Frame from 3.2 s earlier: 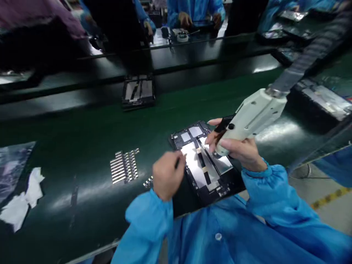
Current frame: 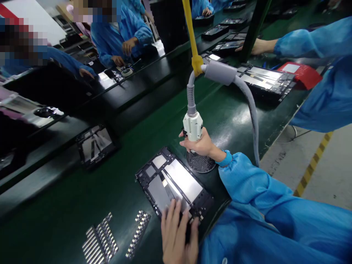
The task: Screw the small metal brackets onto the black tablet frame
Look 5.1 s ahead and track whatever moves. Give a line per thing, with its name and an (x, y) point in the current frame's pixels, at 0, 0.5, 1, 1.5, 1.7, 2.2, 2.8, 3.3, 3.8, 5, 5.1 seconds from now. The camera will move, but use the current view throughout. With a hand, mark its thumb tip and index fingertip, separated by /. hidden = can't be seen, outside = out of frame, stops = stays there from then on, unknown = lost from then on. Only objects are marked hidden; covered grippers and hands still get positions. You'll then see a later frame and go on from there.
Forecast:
white electric screwdriver: (193, 130) (208, 122) (205, 130) (199, 150) (194, 154) (169, 161) (150, 174) (126, 179) (127, 181) (156, 156) (174, 141)
black tablet frame: (173, 187) (174, 192) (174, 195) stops
strip of small metal brackets: (137, 233) (137, 233) (147, 214) (151, 205) (147, 208) hidden hidden hidden hidden (154, 206) (151, 208)
left hand: (191, 220)/(189, 209) (158, 205)/(148, 193) (147, 217)/(140, 218) (146, 211)/(146, 212) (138, 219)/(140, 217) (141, 204)/(146, 196) (151, 195)/(155, 191) (152, 194)/(148, 194) (152, 195)/(148, 193) (152, 211)/(145, 210) (151, 211)/(146, 210)
right hand: (179, 143)/(181, 138) (184, 141)/(185, 132) (185, 145)/(189, 134) (181, 162)/(182, 148) (178, 169)/(175, 156) (149, 193)/(147, 177) (130, 207)/(130, 191) (109, 211)/(110, 198) (113, 212)/(114, 202) (130, 191)/(132, 166) (152, 167)/(153, 147)

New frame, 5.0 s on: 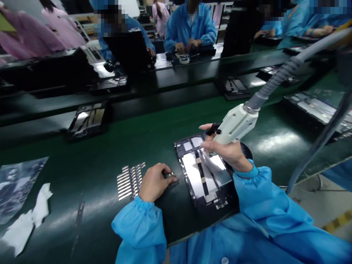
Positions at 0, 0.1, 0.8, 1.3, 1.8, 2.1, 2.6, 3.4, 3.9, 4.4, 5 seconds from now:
white electric screwdriver: (235, 125) (247, 123) (244, 120) (239, 123) (261, 124) (201, 128) (195, 130) (200, 127) (254, 118) (223, 138) (219, 147)
black tablet frame: (205, 173) (205, 173) (205, 173) (205, 173) (205, 173) (205, 173) (205, 173) (205, 173) (214, 168) (166, 115) (146, 105)
strip of small metal brackets: (172, 178) (168, 178) (161, 181) (156, 183) (151, 184) stops
left hand: (175, 179)/(169, 175) (175, 178)/(169, 176) (177, 177)/(174, 174) (173, 169)/(168, 163) (186, 167)/(186, 165) (181, 164)/(180, 162) (181, 164)/(181, 164) (166, 161)/(165, 155) (212, 195)/(211, 179) (166, 134)/(163, 129) (194, 147)/(193, 140)
right hand: (200, 144)/(200, 128) (217, 136)/(217, 123) (228, 127)/(228, 124) (225, 131)/(224, 127) (220, 138)/(220, 128) (177, 147)/(178, 138) (174, 145)/(176, 138) (177, 142)/(177, 135) (223, 131)/(226, 124) (212, 147)/(208, 141) (204, 162)/(206, 161)

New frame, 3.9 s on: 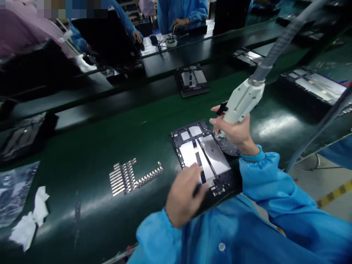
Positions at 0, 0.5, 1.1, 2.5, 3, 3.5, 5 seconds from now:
white electric screwdriver: (242, 103) (212, 127) (208, 138) hidden (270, 104) (256, 98) (231, 108)
black tablet frame: (203, 159) (148, 114) (73, 123) stops
black tablet frame: (192, 79) (192, 79) (192, 79) (186, 87) (208, 150) (198, 160) (204, 166)
left hand: (203, 185)/(201, 170) (157, 128)/(154, 123) (187, 139)/(187, 132) (167, 104)/(165, 98) (195, 182)/(195, 165) (176, 152)/(166, 143) (173, 159)/(169, 157)
right hand: (211, 120)/(213, 112) (199, 138)/(196, 132) (192, 154)/(196, 152) unknown

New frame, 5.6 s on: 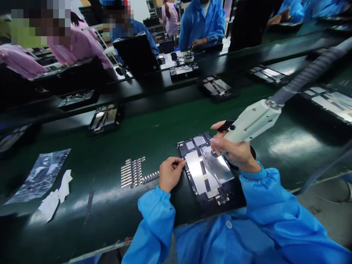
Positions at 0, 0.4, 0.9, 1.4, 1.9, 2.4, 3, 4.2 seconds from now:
white electric screwdriver: (252, 123) (188, 136) (185, 139) (185, 142) (253, 118) (245, 120) (244, 121) (187, 131)
strip of small metal brackets: (150, 177) (150, 177) (150, 177) (150, 177) (160, 166) (159, 169) hidden (150, 177)
left hand: (185, 162)/(183, 163) (185, 163)/(184, 161) (183, 164)/(184, 161) (143, 175)/(142, 175) (168, 165)/(163, 163) (172, 167)/(161, 162) (169, 164)/(167, 165) (174, 164)/(176, 164)
right hand: (211, 139)/(213, 128) (169, 155)/(170, 146) (168, 157)/(168, 148) (166, 157)/(168, 147) (220, 134)/(224, 127) (225, 129)/(226, 124) (224, 130)/(226, 124) (167, 147)/(170, 139)

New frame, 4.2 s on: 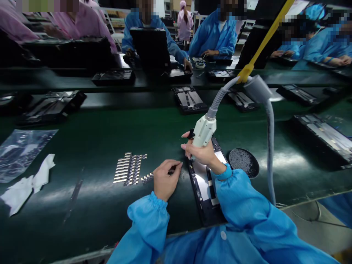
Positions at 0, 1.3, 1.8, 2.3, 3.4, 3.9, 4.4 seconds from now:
white electric screwdriver: (203, 133) (260, 139) (280, 161) (304, 187) (201, 144) (204, 139) (277, 131)
black tablet frame: (209, 180) (213, 181) (212, 177) (189, 167) hidden hidden (83, 106)
black tablet frame: (189, 99) (189, 99) (189, 99) (189, 99) hidden hidden (205, 174)
left hand: (180, 164)/(181, 165) (200, 183)/(204, 174) (239, 227)/(231, 206) (179, 204)/(186, 185) unknown
right hand: (181, 146)/(183, 138) (221, 150)/(223, 138) unknown

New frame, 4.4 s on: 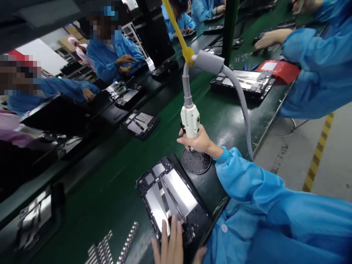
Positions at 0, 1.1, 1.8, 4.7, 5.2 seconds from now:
white electric screwdriver: (190, 122) (181, 134) (146, 174) (182, 134) (125, 176)
black tablet frame: (172, 202) (178, 205) stops
left hand: (195, 235)/(182, 217) (153, 235)/(149, 225) (155, 205)/(156, 204) (152, 210)/(152, 209) (138, 216)/(139, 215)
right hand: (175, 141)/(180, 136) (174, 146)/(174, 139) (124, 215)/(124, 195) (164, 154)/(164, 144) (114, 211)/(114, 201)

